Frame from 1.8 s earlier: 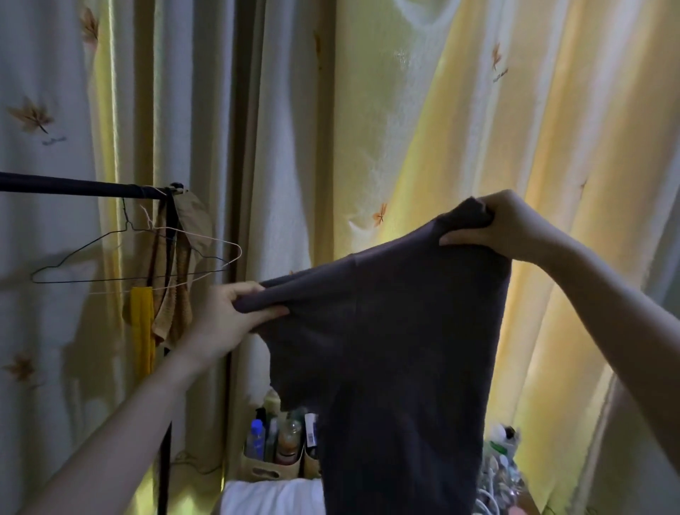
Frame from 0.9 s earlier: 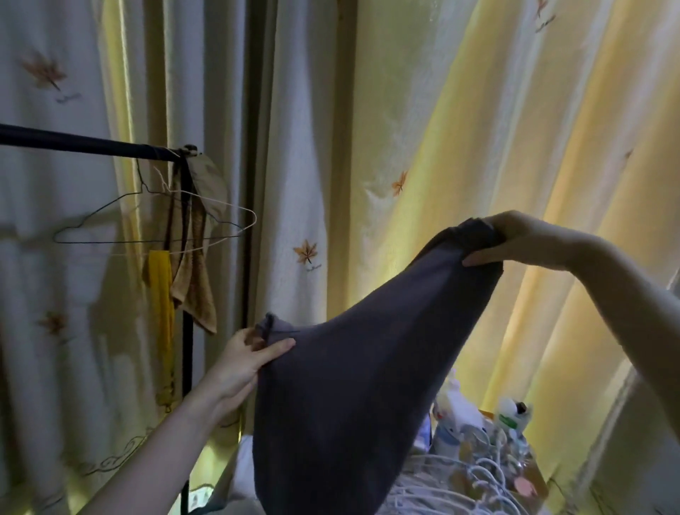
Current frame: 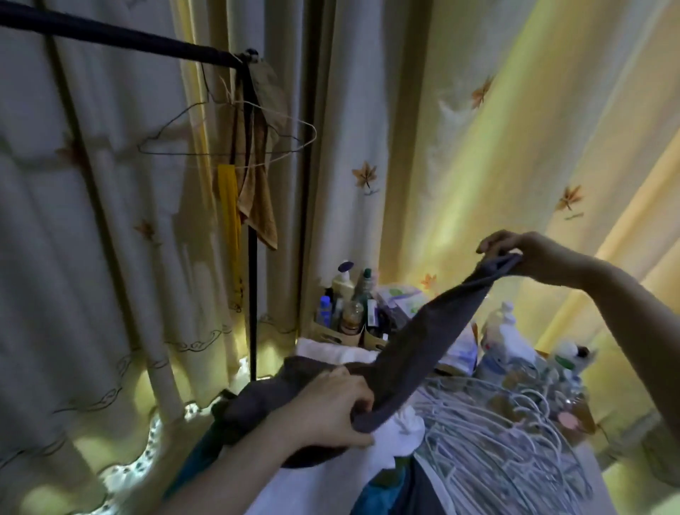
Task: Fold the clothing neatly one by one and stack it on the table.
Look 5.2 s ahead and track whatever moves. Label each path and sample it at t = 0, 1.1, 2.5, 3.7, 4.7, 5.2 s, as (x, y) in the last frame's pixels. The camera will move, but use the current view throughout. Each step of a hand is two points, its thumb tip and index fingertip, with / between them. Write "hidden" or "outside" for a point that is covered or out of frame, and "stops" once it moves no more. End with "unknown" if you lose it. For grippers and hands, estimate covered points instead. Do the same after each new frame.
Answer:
dark gray T-shirt: (388, 372) (331, 445) (298, 420) (335, 349) stops
white short-sleeved top: (324, 478) (324, 478) (324, 478) (306, 434) (358, 376) (400, 291)
left hand: (375, 437)/(363, 420) (257, 445)/(248, 447) (316, 390)/(315, 344) (303, 404)/(299, 391) (308, 307)/(308, 291) (288, 229)/(284, 221)
right hand: (492, 279)/(482, 265) (380, 467)/(395, 464) (297, 444)/(315, 429) (365, 408)/(380, 414) (486, 337)/(482, 340) (571, 217)/(560, 220)

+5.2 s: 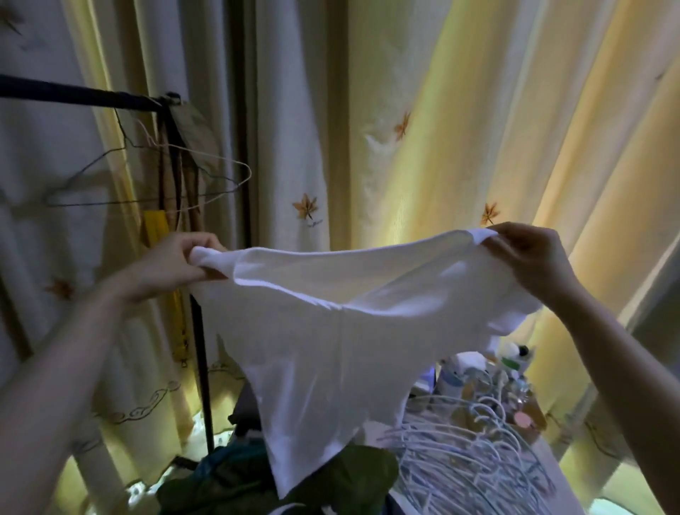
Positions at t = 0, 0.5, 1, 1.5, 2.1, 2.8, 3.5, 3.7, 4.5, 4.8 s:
white short-sleeved top: (340, 345) (348, 403) (328, 501) (327, 514) (334, 498) (360, 325) (344, 341) (342, 343) (352, 388) (357, 406)
left hand: (224, 279)/(219, 271) (221, 254)/(231, 260) (225, 480)/(221, 492) (241, 506)/outside (234, 425)/(236, 422) (220, 243)/(219, 245) (222, 284)/(219, 279) (235, 294)/(232, 298) (316, 370)/(318, 346) (312, 361)/(312, 348)
right hand: (489, 239)/(481, 243) (479, 232)/(471, 244) (428, 464)/(425, 476) (406, 485)/(409, 508) (426, 434)/(421, 439) (492, 275)/(488, 276) (473, 287)/(475, 291) (455, 286)/(455, 286) (368, 315)/(367, 312) (410, 347)/(408, 339)

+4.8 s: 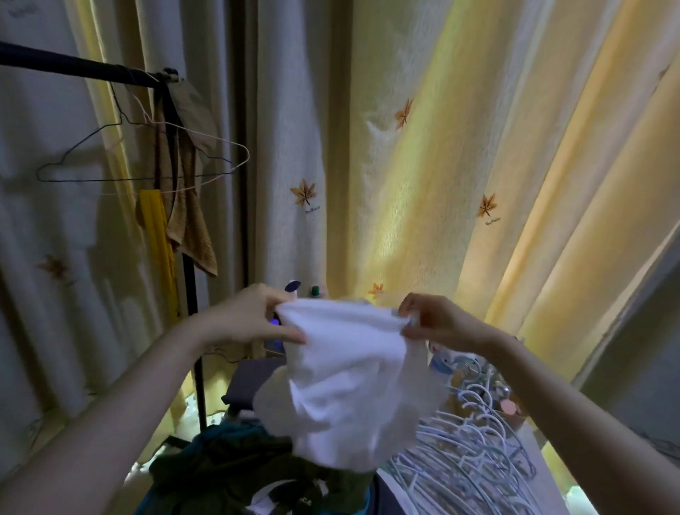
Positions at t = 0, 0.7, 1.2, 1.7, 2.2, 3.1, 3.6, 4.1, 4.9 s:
white short-sleeved top: (348, 382) outside outside (310, 514) (268, 307) (259, 357) stops
olive green printed T-shirt: (255, 480) (255, 480) (255, 480) (255, 480) (255, 480) (262, 490) (275, 452) (298, 374) (378, 331)
left hand: (306, 340)/(306, 328) outside outside outside (256, 347)/(246, 348) (264, 449)/(257, 444) (290, 412)/(289, 385) (255, 275)/(257, 278) (308, 232)/(315, 241)
right hand: (403, 331)/(400, 323) outside (365, 496)/(371, 500) outside (331, 361)/(332, 362) (345, 469)/(335, 469) (317, 434)/(316, 428) (391, 327)/(383, 331) (438, 235)/(427, 246)

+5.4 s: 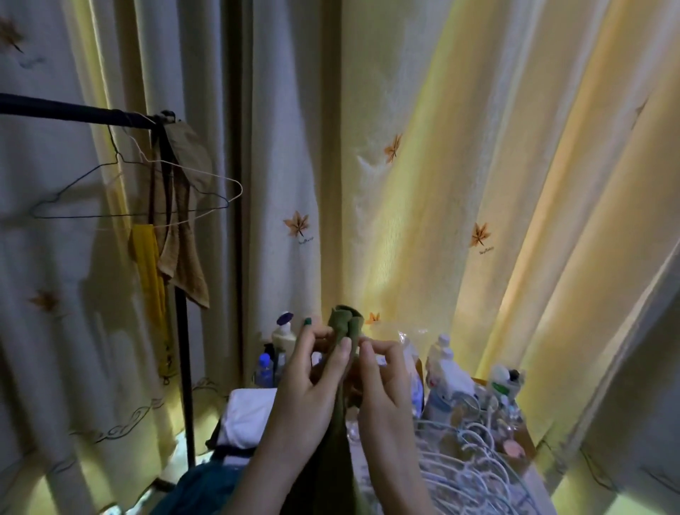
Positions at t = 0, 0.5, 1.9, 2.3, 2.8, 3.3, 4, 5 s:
olive green printed T-shirt: (331, 435) (279, 494) (382, 368) (420, 364) (397, 390) (265, 389) (197, 405) outside
left hand: (354, 345)/(353, 337) (333, 386)/(351, 370) (310, 339)/(334, 342) (319, 348)/(323, 333) (322, 326)/(319, 319) (238, 370)/(231, 334) (229, 480)/(223, 461) (247, 505)/outside
right hand: (357, 344)/(346, 349) (341, 387)/(340, 332) (458, 205)/(460, 215) (470, 225)/(468, 236) (492, 281)/(487, 262) (367, 250)/(357, 233) (334, 299)/(322, 292) outside

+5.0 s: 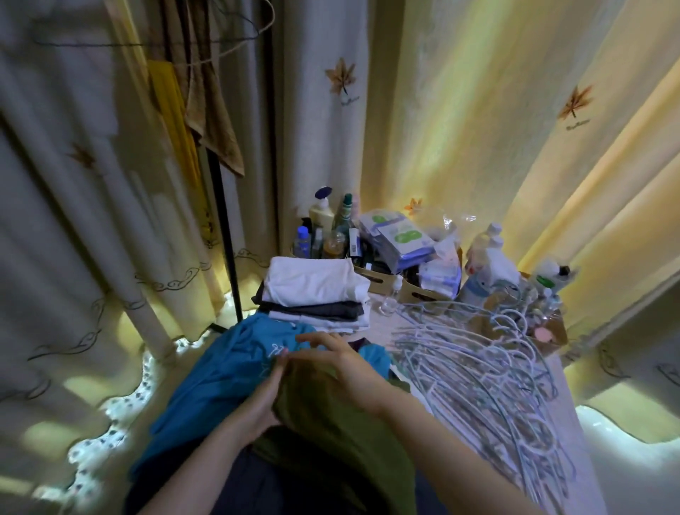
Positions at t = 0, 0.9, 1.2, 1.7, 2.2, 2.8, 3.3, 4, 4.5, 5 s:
olive green printed T-shirt: (335, 430) (277, 413) (247, 400) (228, 391) (261, 381) (264, 362) (254, 283) (293, 248) (303, 266) (303, 266)
blue cherry-print sweatshirt: (228, 377) (228, 377) (228, 377) (228, 377) (228, 377) (228, 377) (228, 377) (228, 377) (259, 293) (259, 348)
left hand: (293, 346)/(311, 365) (317, 354)/(335, 388) (284, 363)/(285, 359) (299, 398)/(319, 359) (292, 363)/(289, 358) (283, 334)/(285, 348) (271, 269)/(267, 288) (287, 291)/(288, 272) (306, 345)/(310, 323) (287, 369)/(288, 366)
right hand: (310, 374)/(285, 357) (313, 438)/(317, 379) (294, 421)/(291, 398) (278, 419)/(291, 395) (331, 391)/(336, 403) (359, 383)/(365, 383) (314, 309)/(313, 315) (342, 285)/(352, 278) (306, 419)/(309, 395) (333, 443)/(339, 431)

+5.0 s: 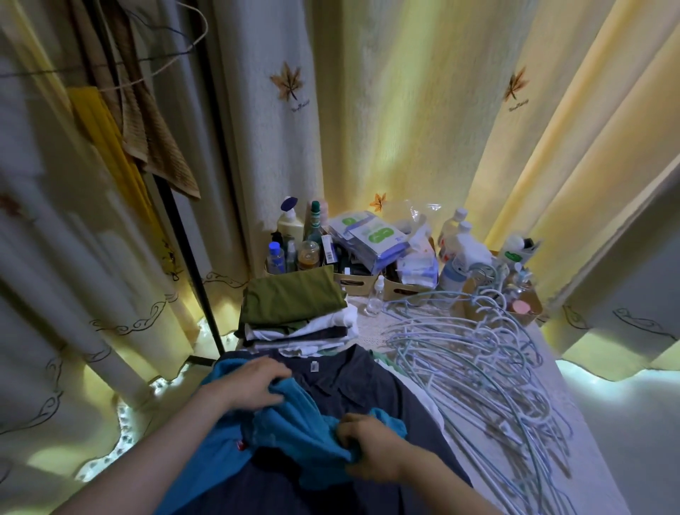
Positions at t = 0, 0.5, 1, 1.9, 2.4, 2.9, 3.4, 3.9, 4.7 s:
blue cherry-print sweatshirt: (282, 425) (324, 440) (335, 234) (511, 111) (483, 285) (510, 354) (521, 407) (436, 232) (503, 150)
left hand: (287, 397)/(288, 394) (258, 324)/(260, 310) (227, 33)/(229, 73) outside (338, 182)/(359, 193) (380, 259)/(394, 252) (387, 269)/(388, 261) (408, 104)/(438, 17) (418, 123)/(396, 71)
right hand: (350, 464)/(353, 450) (381, 379)/(399, 369) (492, 71)/(472, 14) outside (478, 160)/(464, 182) (387, 255)/(383, 269) (395, 255)/(401, 254) outside/(441, 13) outside

